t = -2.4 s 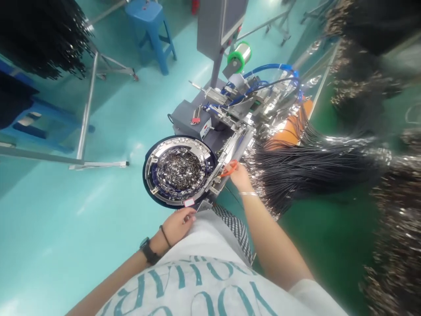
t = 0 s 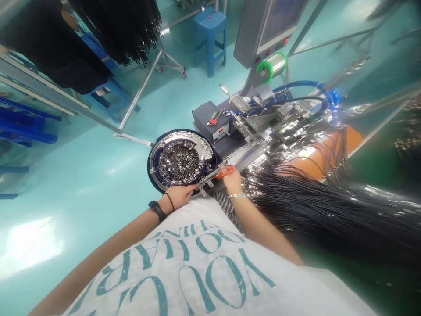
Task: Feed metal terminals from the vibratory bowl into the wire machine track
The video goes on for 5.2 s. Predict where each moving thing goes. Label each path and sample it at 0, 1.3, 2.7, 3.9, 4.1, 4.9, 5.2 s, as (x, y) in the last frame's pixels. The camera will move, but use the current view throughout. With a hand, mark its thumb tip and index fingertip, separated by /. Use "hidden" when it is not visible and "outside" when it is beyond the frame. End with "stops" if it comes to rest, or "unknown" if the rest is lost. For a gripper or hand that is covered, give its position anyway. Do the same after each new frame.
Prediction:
orange-handled scissors: (222, 173) (214, 179) (236, 163) (224, 173) stops
right hand: (222, 167)/(222, 171) (213, 173)/(214, 176) (236, 157)/(237, 161) (223, 165)/(223, 170) stops

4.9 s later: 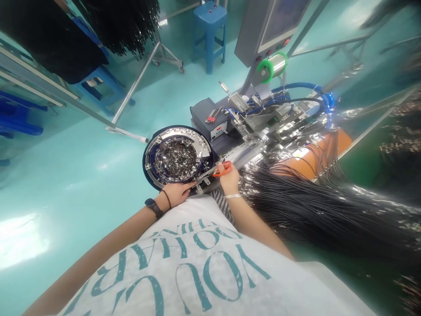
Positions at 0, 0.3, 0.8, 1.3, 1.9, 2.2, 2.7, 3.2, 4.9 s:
orange-handled scissors: (221, 170) (220, 170) (216, 173) (210, 176) (203, 178) (206, 179) (225, 175) (236, 163) (232, 165)
right hand: (219, 163)/(219, 168) (218, 163)/(219, 168) (215, 165)/(216, 170) (209, 168)/(209, 173) (200, 172)/(200, 177) (204, 173)/(205, 177) (226, 167)/(225, 173) (241, 159)/(237, 161) (232, 162)/(228, 162)

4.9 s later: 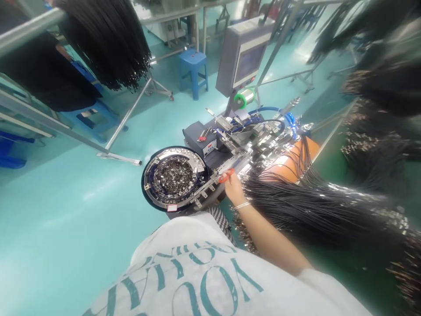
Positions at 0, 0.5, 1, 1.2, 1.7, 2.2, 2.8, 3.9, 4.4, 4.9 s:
orange-handled scissors: (226, 176) (228, 177) (234, 174) (235, 171) (229, 172) (227, 170) stops
right hand: (225, 174)/(222, 175) (225, 174)/(224, 173) (236, 167)/(233, 170) (236, 165)/(233, 168) (233, 165)/(230, 170) (232, 165)/(229, 168) (230, 168)/(228, 170) stops

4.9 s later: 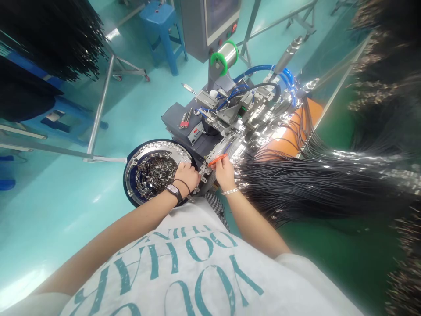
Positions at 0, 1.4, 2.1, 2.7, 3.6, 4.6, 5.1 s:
orange-handled scissors: (216, 160) (305, 273) stops
left hand: (202, 175)/(196, 178) (201, 181)/(192, 180) (200, 180)/(190, 179) (199, 180)/(188, 179) stops
right hand: (217, 157)/(215, 160) (242, 203)/(241, 208) (206, 166)/(203, 166) (205, 166)/(203, 164) (209, 163)/(204, 163) (202, 171)/(205, 170) (202, 172)/(205, 172)

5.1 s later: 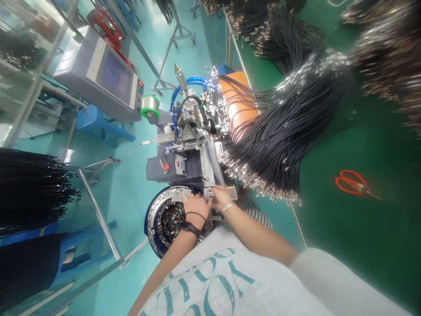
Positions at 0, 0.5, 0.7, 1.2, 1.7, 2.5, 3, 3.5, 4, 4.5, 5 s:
left hand: (211, 198)/(203, 203) (214, 197)/(206, 202) (214, 196)/(207, 202) (215, 194)/(206, 202) (191, 211)/(193, 209) (183, 244)/(188, 242) stops
right hand: (210, 188)/(212, 186) (232, 197)/(232, 198) (238, 200)/(238, 198) (245, 202)/(244, 199) (216, 211)/(217, 208) (214, 222)/(213, 219) (215, 191)/(211, 182) (212, 191)/(208, 182) (211, 187)/(210, 185) (210, 183)/(210, 182) (210, 182)/(209, 182)

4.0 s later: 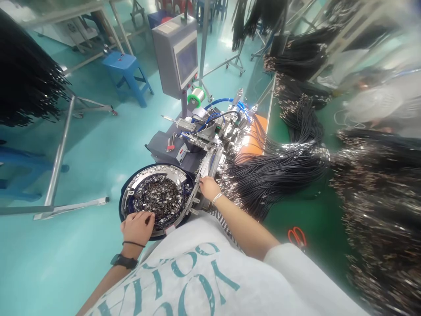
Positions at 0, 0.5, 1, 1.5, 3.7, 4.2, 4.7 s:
orange-handled scissors: (297, 238) (297, 238) (297, 238) (297, 238) (279, 206) (214, 168) (211, 167)
left hand: (153, 214)/(153, 216) (151, 215)/(153, 216) (151, 214)/(153, 215) (150, 213)/(152, 214) (172, 205)/(174, 205) (169, 204)/(168, 204) (167, 204)/(167, 206)
right hand: (201, 183)/(199, 182) (201, 180)/(200, 180) (201, 179)/(200, 180) (202, 180)/(201, 180) (276, 206)/(277, 205) (213, 161)/(211, 168) (209, 162)/(209, 168)

